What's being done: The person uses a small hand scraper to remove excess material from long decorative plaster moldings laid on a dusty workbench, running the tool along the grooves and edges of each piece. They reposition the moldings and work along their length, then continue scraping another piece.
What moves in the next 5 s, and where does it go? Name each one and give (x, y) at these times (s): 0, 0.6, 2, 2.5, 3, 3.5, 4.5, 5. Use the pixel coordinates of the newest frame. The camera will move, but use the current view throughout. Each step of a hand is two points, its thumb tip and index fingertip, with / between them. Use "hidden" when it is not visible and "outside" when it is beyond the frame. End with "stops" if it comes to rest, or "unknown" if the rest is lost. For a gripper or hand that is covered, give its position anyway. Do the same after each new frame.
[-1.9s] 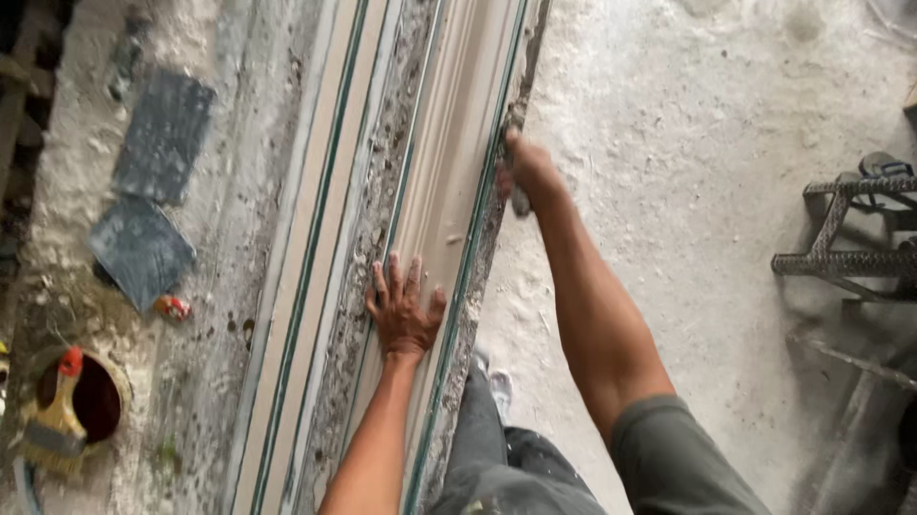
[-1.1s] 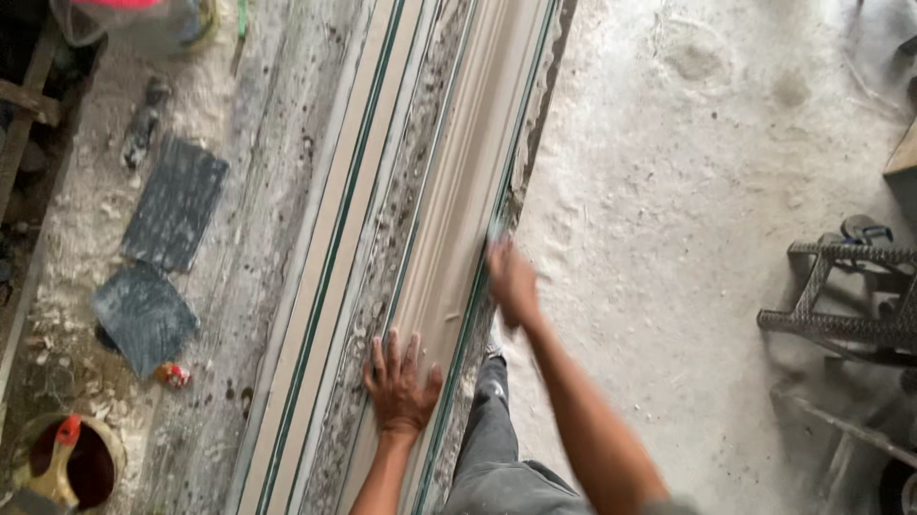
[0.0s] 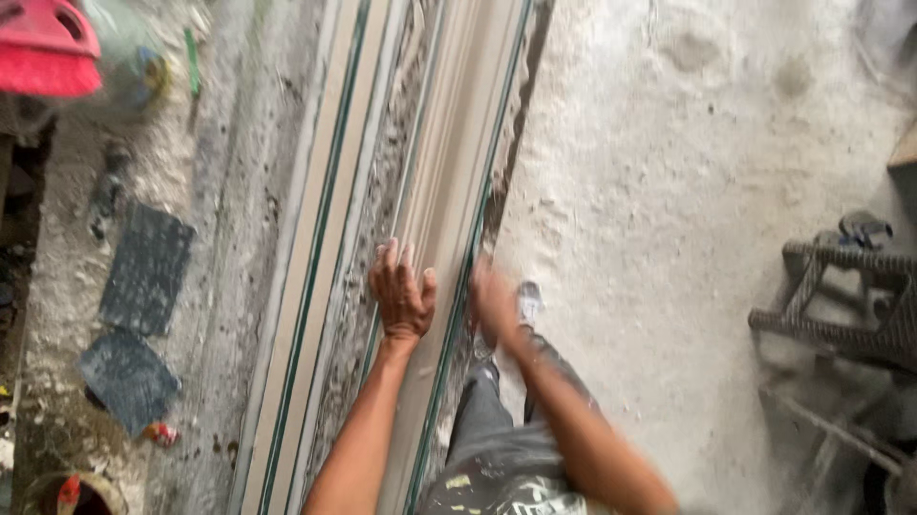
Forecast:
small hand scraper: (480, 293) (457, 282) (497, 176) (513, 119) (513, 156) (497, 165) (501, 143) (503, 132)
left hand: (428, 271)/(405, 242) (437, 229)/(415, 201) (450, 216)/(427, 184) (444, 219)/(424, 187) (446, 222)/(424, 191) (442, 216)/(420, 183) (452, 128)/(419, 103) (462, 118)/(430, 88)
right hand: (472, 275)/(475, 264) (454, 288)/(461, 282) (495, 166)/(499, 164) (510, 103)/(506, 132) (507, 107)/(501, 139) (499, 141)/(489, 162) (493, 163)/(479, 186) (514, 121)/(497, 139)

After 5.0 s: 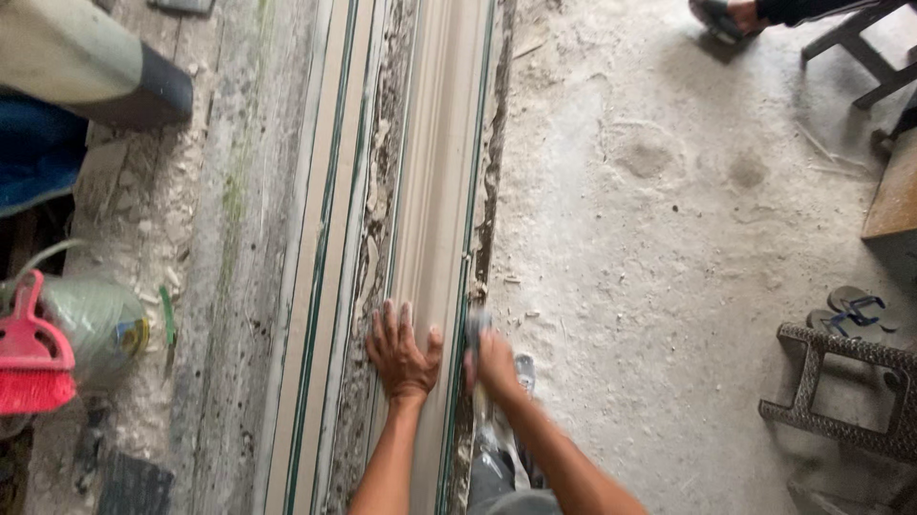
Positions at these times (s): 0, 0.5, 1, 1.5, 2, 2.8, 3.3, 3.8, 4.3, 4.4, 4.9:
small hand scraper: (474, 338) (477, 391) (482, 280) (492, 284) (485, 276) (468, 342) (474, 329) (473, 348) (475, 357) (468, 375) (467, 325)
right hand: (483, 328)/(470, 342) (474, 373)/(475, 348) (473, 268)/(476, 285) (482, 253)/(481, 272) (471, 233)/(474, 256) (456, 343)/(474, 314) (468, 319)/(473, 301) (468, 340)/(471, 330) (468, 349)/(471, 341) (467, 367)/(473, 352) (463, 320)/(472, 303)

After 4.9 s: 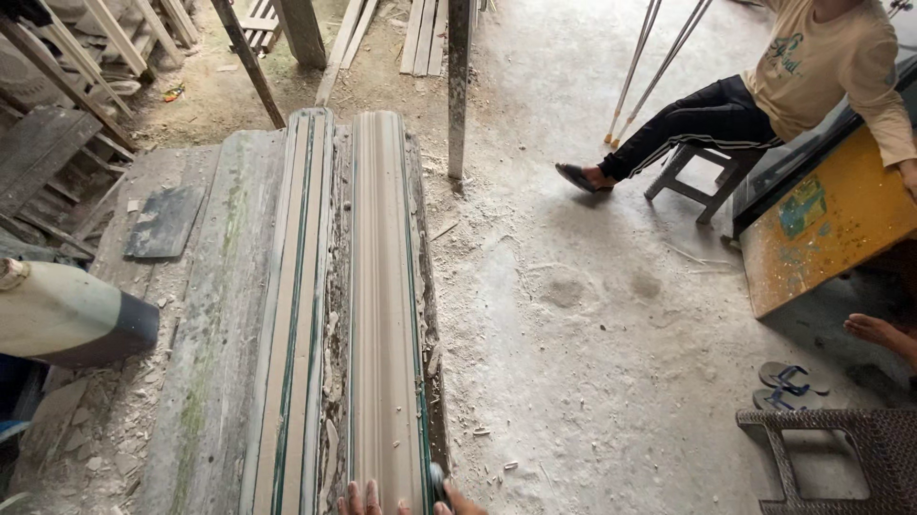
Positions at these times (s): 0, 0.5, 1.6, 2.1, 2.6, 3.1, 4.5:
small hand scraper: (438, 484) (431, 416) (429, 416) (424, 376) (424, 374) (439, 384) (427, 289)
left hand: (403, 487)/(369, 464) (403, 487)/(370, 463) (403, 384)/(375, 366) (400, 389)/(374, 370) (400, 387)/(374, 370) (401, 390)/(375, 371) (399, 325)/(375, 312)
right hand: (434, 479)/(440, 458) (432, 423)/(433, 419) (426, 414)/(429, 407) (418, 367)/(422, 361) (422, 371)/(428, 368) (433, 356)/(431, 379) (419, 276)/(425, 287)

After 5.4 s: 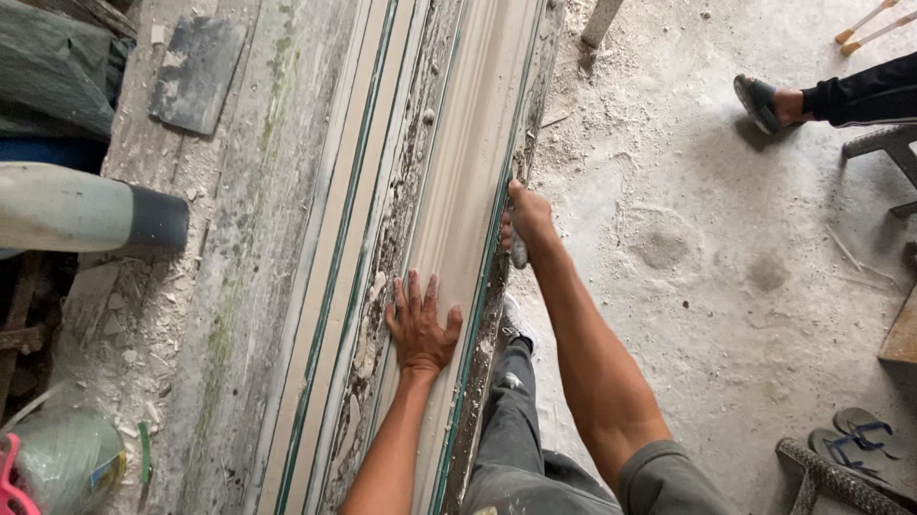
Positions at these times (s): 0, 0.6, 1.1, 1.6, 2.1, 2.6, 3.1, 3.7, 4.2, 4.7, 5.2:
small hand scraper: (516, 229) (516, 218) (522, 205) (523, 191) (498, 226) (508, 217) (514, 177) (529, 102) (538, 84) (532, 90) (528, 97)
left hand: (457, 307)/(432, 274) (454, 309)/(430, 278) (454, 310)/(428, 279) (451, 316)/(426, 283) (473, 202)/(446, 175) (480, 207)/(451, 178) (480, 197)/(449, 176) (494, 166)/(465, 142) (493, 169)/(466, 142) (492, 168)/(464, 144) (487, 174)/(461, 148)
right hand: (512, 184)/(504, 206) (515, 167)/(504, 197) (529, 176)/(508, 185) (532, 157)/(515, 165) (498, 236)/(501, 234) (505, 223)/(510, 220) (513, 176)/(514, 185) (523, 93)/(531, 100) (532, 87)/(535, 103) (530, 81)/(535, 100) (529, 81)/(534, 96)

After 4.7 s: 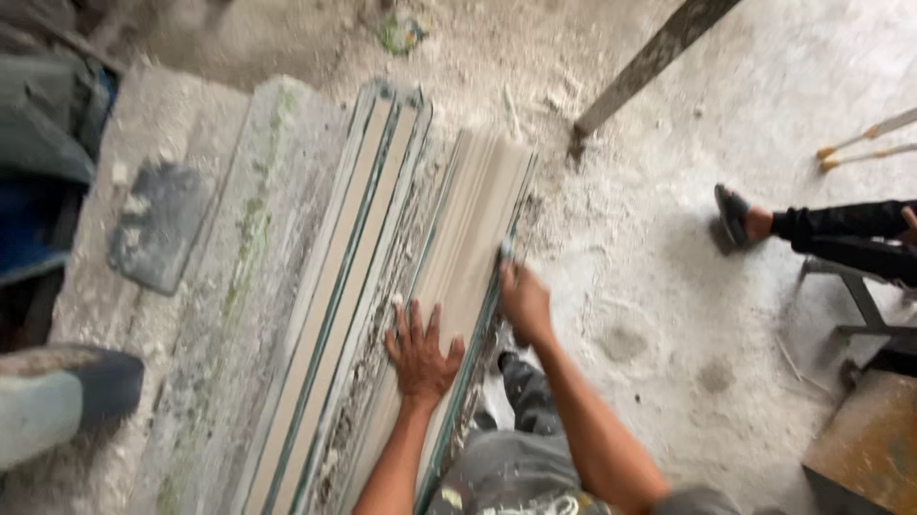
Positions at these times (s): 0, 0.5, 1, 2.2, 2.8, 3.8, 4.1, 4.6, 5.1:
small hand scraper: (507, 266) (504, 268) (541, 203) (491, 343) (505, 305) (493, 378) (583, 208) (584, 213) (518, 298)
right hand: (505, 264)/(510, 271) (505, 258)/(510, 262) (536, 193)/(530, 223) (491, 319)/(486, 322) (495, 280)/(497, 272) (505, 333)/(489, 345) (583, 186)/(567, 191) (580, 235)/(582, 238) (528, 313)/(531, 306)

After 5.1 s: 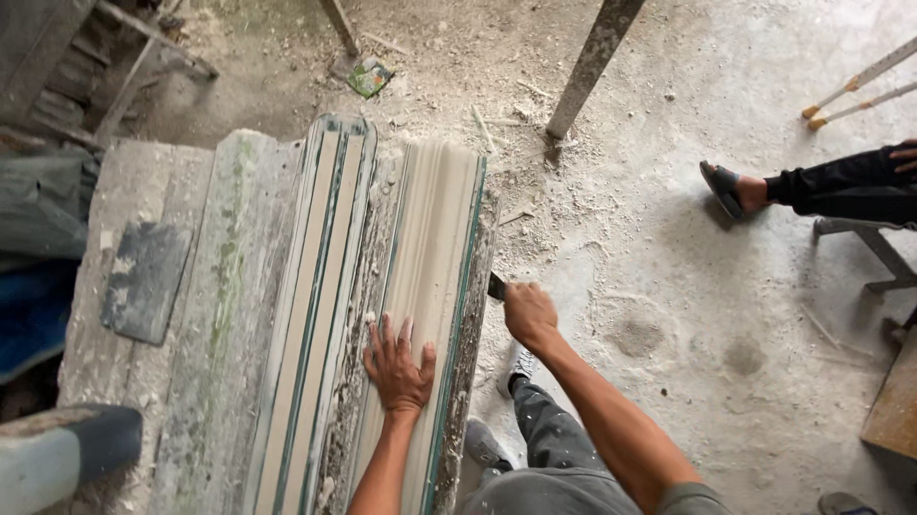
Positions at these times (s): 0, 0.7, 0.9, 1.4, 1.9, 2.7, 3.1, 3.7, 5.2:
small hand scraper: (500, 289) (500, 308) (475, 308) (501, 215) (493, 237) (491, 238) (507, 240) (502, 237) (476, 419)
left hand: (430, 344)/(406, 318) (428, 344)/(403, 318) (427, 344)/(402, 319) (427, 351)/(402, 325) (423, 357)/(399, 331) (421, 359)/(398, 333) (422, 357)/(398, 330) (424, 355)/(400, 329) (407, 368)/(394, 361)
right hand: (512, 303)/(515, 295) (499, 331)/(497, 340) (472, 309)/(476, 300) (520, 221)/(511, 224) (510, 241)/(507, 254) (509, 240)/(502, 247) (516, 254)/(512, 260) (508, 239)/(505, 255) (480, 435)/(475, 411)

